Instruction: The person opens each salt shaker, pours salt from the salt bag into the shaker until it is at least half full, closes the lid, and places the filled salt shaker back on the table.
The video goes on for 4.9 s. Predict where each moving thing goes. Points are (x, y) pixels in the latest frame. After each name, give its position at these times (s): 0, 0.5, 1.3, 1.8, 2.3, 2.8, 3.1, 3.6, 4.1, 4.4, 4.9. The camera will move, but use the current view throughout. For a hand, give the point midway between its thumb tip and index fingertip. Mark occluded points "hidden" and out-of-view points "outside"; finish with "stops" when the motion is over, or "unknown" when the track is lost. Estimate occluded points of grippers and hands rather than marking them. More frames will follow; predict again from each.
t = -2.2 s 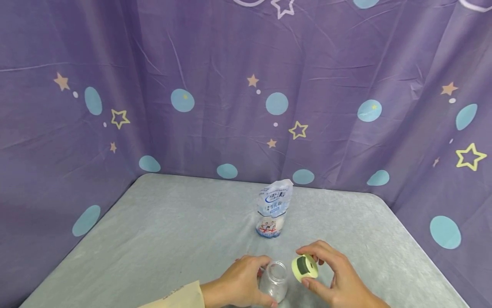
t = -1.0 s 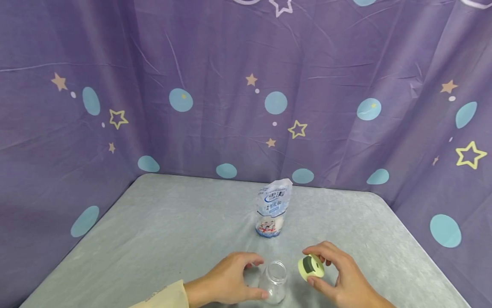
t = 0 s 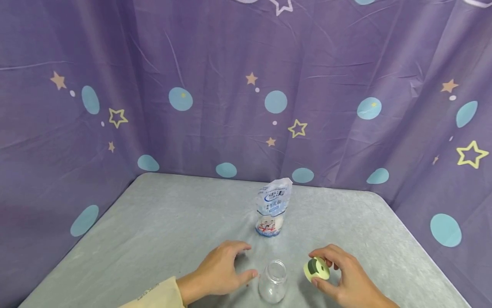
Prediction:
light green salt shaker lid: (317, 270) (320, 275) (321, 285) (322, 288) stops
left hand: (249, 260) (244, 254) (243, 252) (241, 250) (240, 249) (241, 241) (243, 235) (247, 228) (250, 221) (251, 217) (252, 208)
right hand: (305, 269) (307, 276) (310, 289) (310, 292) (307, 284) (307, 276) (306, 272) (304, 264) (299, 258) (296, 255) (292, 244)

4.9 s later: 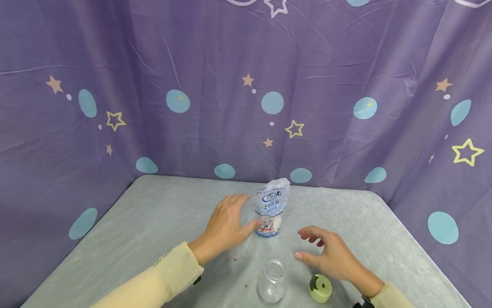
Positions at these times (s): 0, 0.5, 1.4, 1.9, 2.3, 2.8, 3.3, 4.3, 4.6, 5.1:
blue and white salt bag: (270, 209) (270, 209) (270, 209) (270, 209) (271, 209) (271, 209) (271, 209) (274, 212) (279, 211) (282, 212)
left hand: (250, 209) (253, 200) (257, 194) (261, 191) (262, 191) (264, 190) (265, 191) stops
right hand: (290, 244) (286, 234) (282, 223) (279, 219) (277, 217) (273, 219) (270, 226) (274, 231) (277, 230) (281, 232)

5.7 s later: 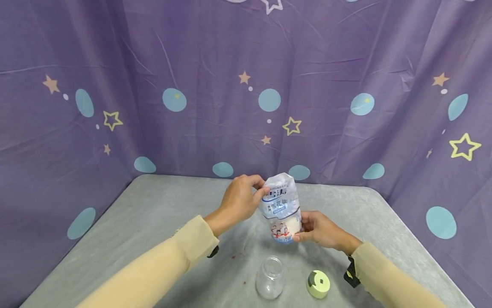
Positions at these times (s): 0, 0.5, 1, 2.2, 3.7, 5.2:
blue and white salt bag: (282, 209) (285, 211) (288, 213) (295, 219) (304, 226) (308, 234)
left hand: (262, 191) (263, 196) (262, 201) (260, 213) (261, 230) (262, 245)
right hand: (284, 231) (289, 231) (297, 233) (315, 236) (327, 236) (333, 238)

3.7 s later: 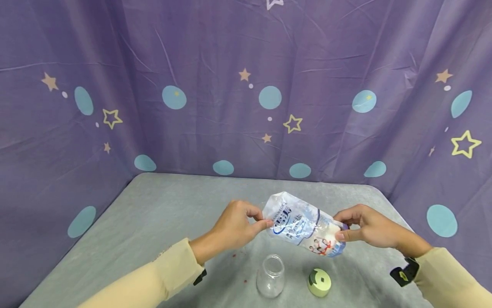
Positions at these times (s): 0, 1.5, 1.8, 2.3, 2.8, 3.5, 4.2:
blue and white salt bag: (304, 225) (309, 233) (309, 234) (309, 236) stops
left hand: (262, 229) (263, 244) (263, 247) (261, 249) (261, 252) stops

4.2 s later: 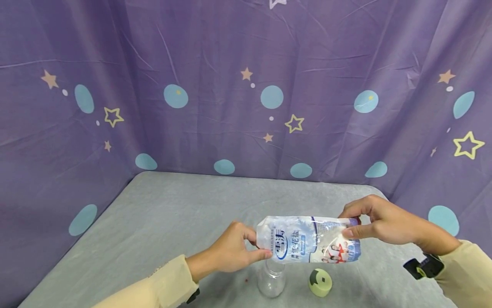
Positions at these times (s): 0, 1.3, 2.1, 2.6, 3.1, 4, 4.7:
blue and white salt bag: (309, 240) (305, 240) (304, 240) (302, 240) stops
right hand: (337, 234) (333, 230) (331, 230) (329, 230) (328, 229) (324, 228) (322, 227)

